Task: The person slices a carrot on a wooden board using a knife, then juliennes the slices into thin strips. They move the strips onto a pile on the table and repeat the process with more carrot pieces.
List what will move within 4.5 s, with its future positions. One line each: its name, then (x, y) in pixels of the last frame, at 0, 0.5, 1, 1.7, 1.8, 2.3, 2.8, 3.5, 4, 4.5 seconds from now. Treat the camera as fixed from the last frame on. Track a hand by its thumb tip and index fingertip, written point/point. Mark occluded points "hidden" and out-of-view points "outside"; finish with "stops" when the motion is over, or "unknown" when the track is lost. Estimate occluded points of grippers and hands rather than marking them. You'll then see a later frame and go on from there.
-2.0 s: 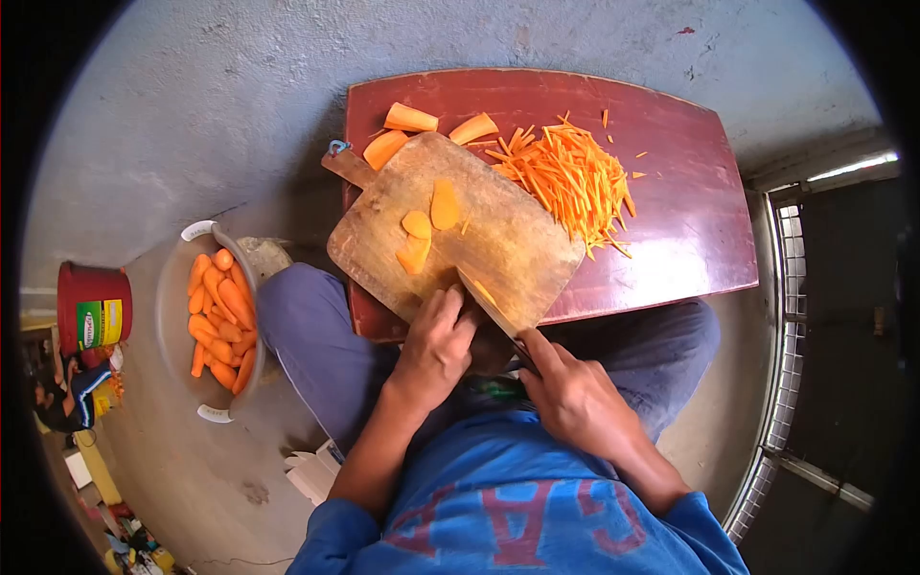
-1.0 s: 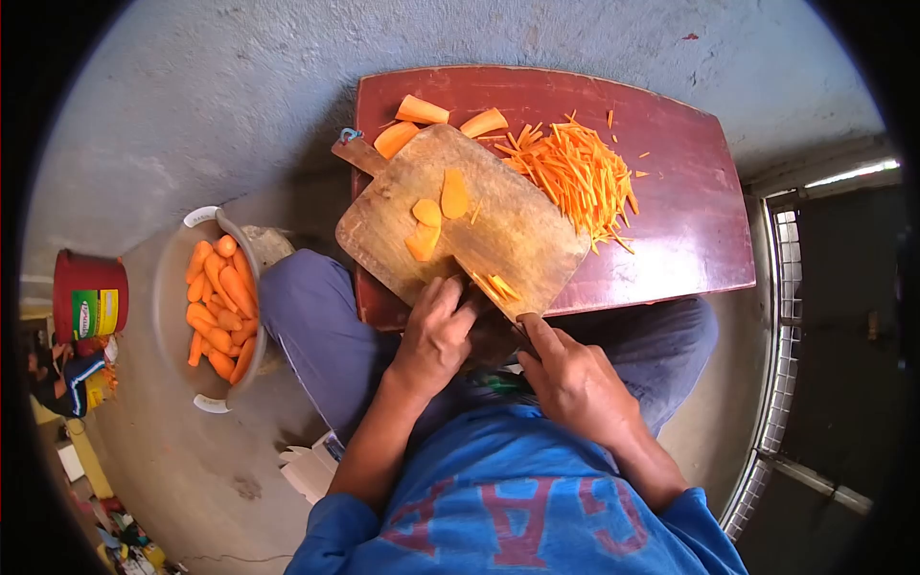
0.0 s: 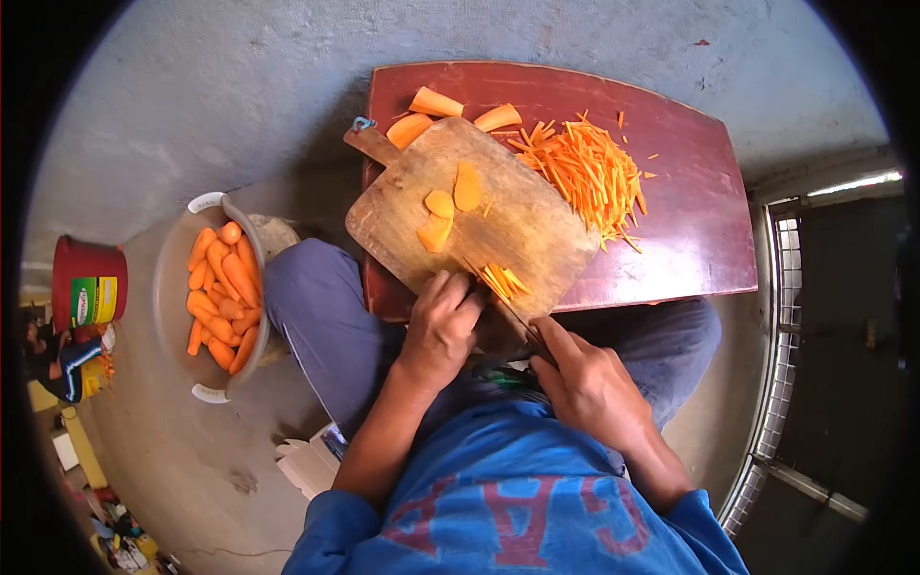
kitchen knife with patterned blade: (505, 303) (498, 302) (502, 313) (498, 308) (504, 315) (527, 308) (593, 198) (641, 181) (637, 216) (623, 209)
left hand: (468, 313)/(478, 299) (467, 318)/(474, 304) (472, 323)/(474, 309) (470, 315)/(469, 306) (470, 314)/(469, 304) (456, 290)/(458, 290) (472, 287)/(472, 283) (554, 249)/(555, 236) (590, 169)/(595, 126) (580, 141)/(582, 122)
right hand: (534, 368)/(537, 324) (525, 357)/(527, 314) (528, 367)/(529, 327) (525, 363)/(526, 323) (526, 367)/(529, 326) (549, 365)/(550, 327) (614, 238)/(612, 216) (653, 221)/(649, 199) (638, 263)/(637, 227) (631, 260)/(631, 226)

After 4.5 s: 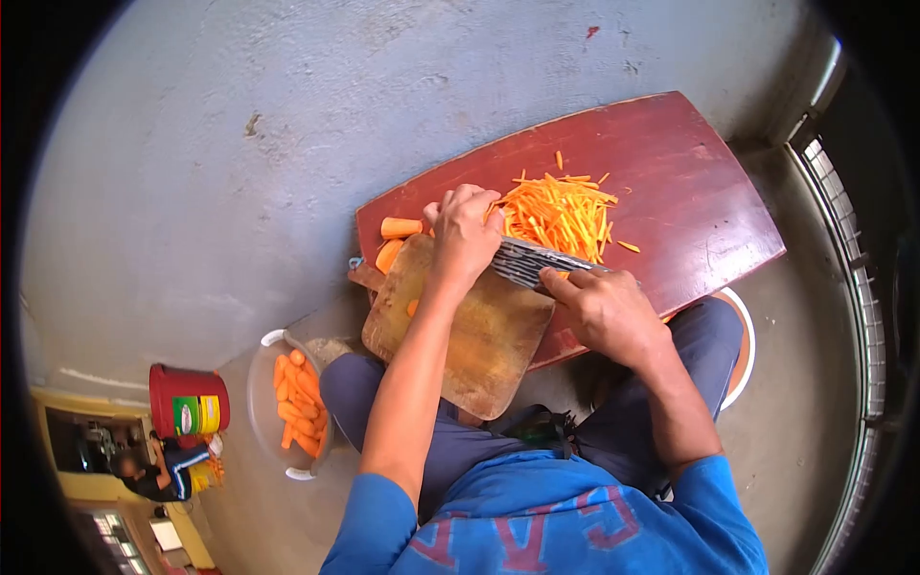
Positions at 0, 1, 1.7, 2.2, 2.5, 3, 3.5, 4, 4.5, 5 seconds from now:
kitchen knife with patterned blade: (538, 264) (508, 285) (495, 316) (499, 321) (471, 343) (478, 361) (453, 344) (464, 354) (452, 349) (455, 354)
long oval carrot slice: hidden (453, 307) (469, 319) (477, 327) (465, 346) (459, 340) (465, 337) stops
left hand: (500, 215)/(495, 196) (447, 321)/(442, 296) (472, 346)/(465, 346) (473, 336)/(465, 355) (468, 360)/(451, 350) (466, 362)/(466, 342) (462, 365)/(465, 342) (461, 369)/(464, 351) (462, 372)/(464, 353) (463, 376)/(464, 358)
right hand: (566, 306)/(549, 276) (539, 321)/(532, 289) (523, 351)/(521, 319) (524, 359)/(525, 327) (497, 376)/(498, 345) (509, 412)/(505, 366) (479, 390)/(477, 360) (491, 405)/(488, 369) (478, 396)/(475, 361) (483, 402)/(481, 368)

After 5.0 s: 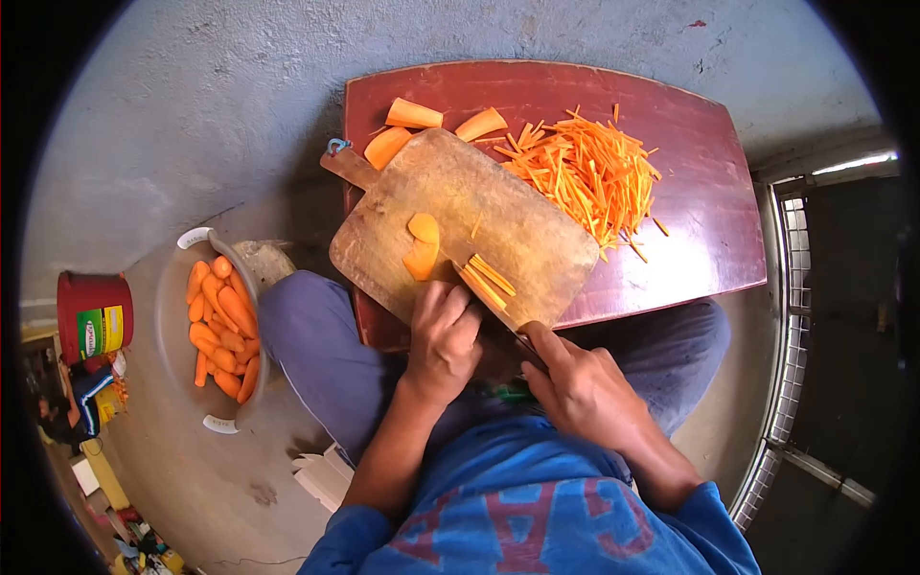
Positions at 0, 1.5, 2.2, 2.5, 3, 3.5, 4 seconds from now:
kitchen knife with patterned blade: (492, 303) (517, 322) (559, 227) (583, 209) (623, 252) (626, 270) (603, 288)
left hand: (474, 327)/(483, 305) (468, 307)/(470, 304) (465, 299)/(469, 296) (469, 298)/(471, 295) (591, 233)/(595, 192) (593, 210)/(587, 175) (447, 223)/(432, 196)
right hand: (525, 373)/(529, 329) (549, 383)/(552, 353) (587, 273)/(577, 253) (602, 237)/(597, 238) (637, 314)/(639, 270) (632, 326)/(637, 280) (613, 349)/(618, 301)

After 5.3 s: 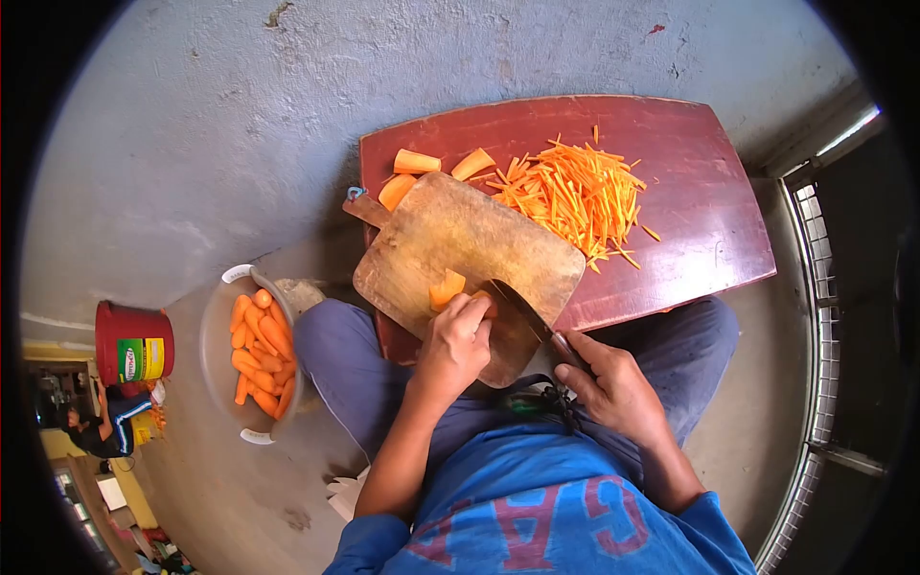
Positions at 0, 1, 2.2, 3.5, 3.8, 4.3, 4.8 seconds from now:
kitchen knife with patterned blade: (532, 318) (511, 314) (508, 320) (502, 329) (502, 328) (501, 331) (530, 340)
small round carrot slice: (484, 302) (485, 300) (492, 301) (491, 303) (491, 302) (492, 303) (505, 301)
left hand: (484, 321)/(490, 303) (479, 326)/(493, 306) (480, 327)/(493, 302) (486, 321)/(485, 310) (482, 320)/(484, 309) (481, 320)/(482, 309) (482, 314)/(475, 277)
right hand: (558, 373)/(556, 334) (538, 367)/(537, 325) (533, 376)/(538, 346) (536, 386)/(535, 348) (535, 384)/(534, 348) (534, 386)/(528, 347) (563, 393)/(551, 350)

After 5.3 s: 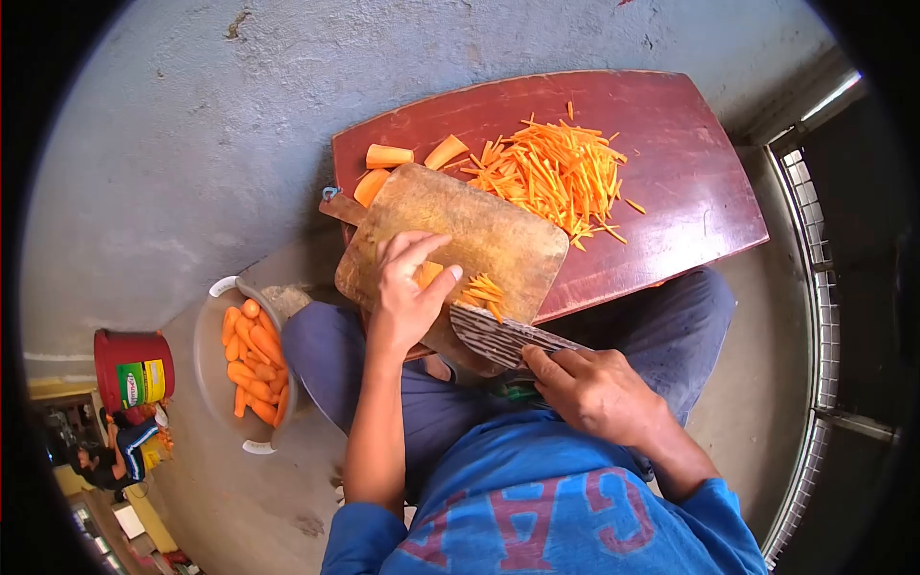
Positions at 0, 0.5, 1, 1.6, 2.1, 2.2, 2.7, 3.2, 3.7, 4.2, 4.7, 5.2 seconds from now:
kitchen knife with patterned blade: (506, 339) (503, 340) (556, 187) (494, 305) (479, 285) (474, 285) (475, 282) (476, 290) (468, 295) (468, 294) (474, 306) (475, 310)
wedge-shaped carrot slice: (428, 273) (428, 276) (427, 278) (465, 277) (466, 274) (466, 274) (468, 274) (475, 278) (469, 279) stops
left hand: (463, 283)/(453, 239) (480, 268)/(462, 234) (435, 284)/(420, 255) (464, 299)/(462, 276) (469, 304)/(467, 281) (470, 304)/(468, 280) (468, 304)/(468, 278) (459, 307)/(461, 289) (461, 310)/(463, 294) (457, 315)/(459, 291) (455, 317)/(459, 299) (451, 313)/(453, 309)
right hand: (554, 389)/(533, 347) (542, 387)/(524, 347) (580, 221)/(581, 202) (529, 361)/(528, 324) (512, 340)/(513, 312) (510, 340)/(513, 312) (508, 331)/(506, 306) (511, 339)/(506, 312) (501, 345)/(502, 318) (501, 343)/(497, 315) (505, 353)/(509, 329) (508, 355)/(505, 327)

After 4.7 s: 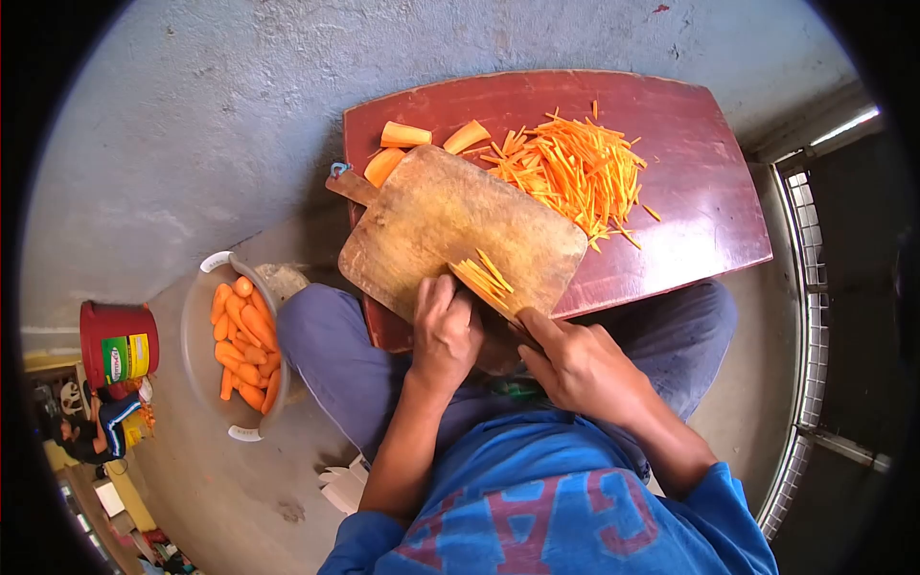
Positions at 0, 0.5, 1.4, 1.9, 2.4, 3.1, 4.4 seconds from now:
kitchen knife with patterned blade: (494, 302) (496, 307) (592, 198) (622, 219) (616, 228) (587, 215) (567, 226)
left hand: (467, 311)/(472, 292) (465, 307)/(467, 303) (487, 283)/(483, 275) (586, 178)/(580, 141) (588, 183)/(589, 152) unknown
right hand: (524, 353)/(529, 328) (527, 356)/(525, 326) (613, 237)/(611, 212) (629, 269)/(621, 228) (618, 276)/(614, 234) (606, 265)/(606, 229) (593, 276)/(596, 241)

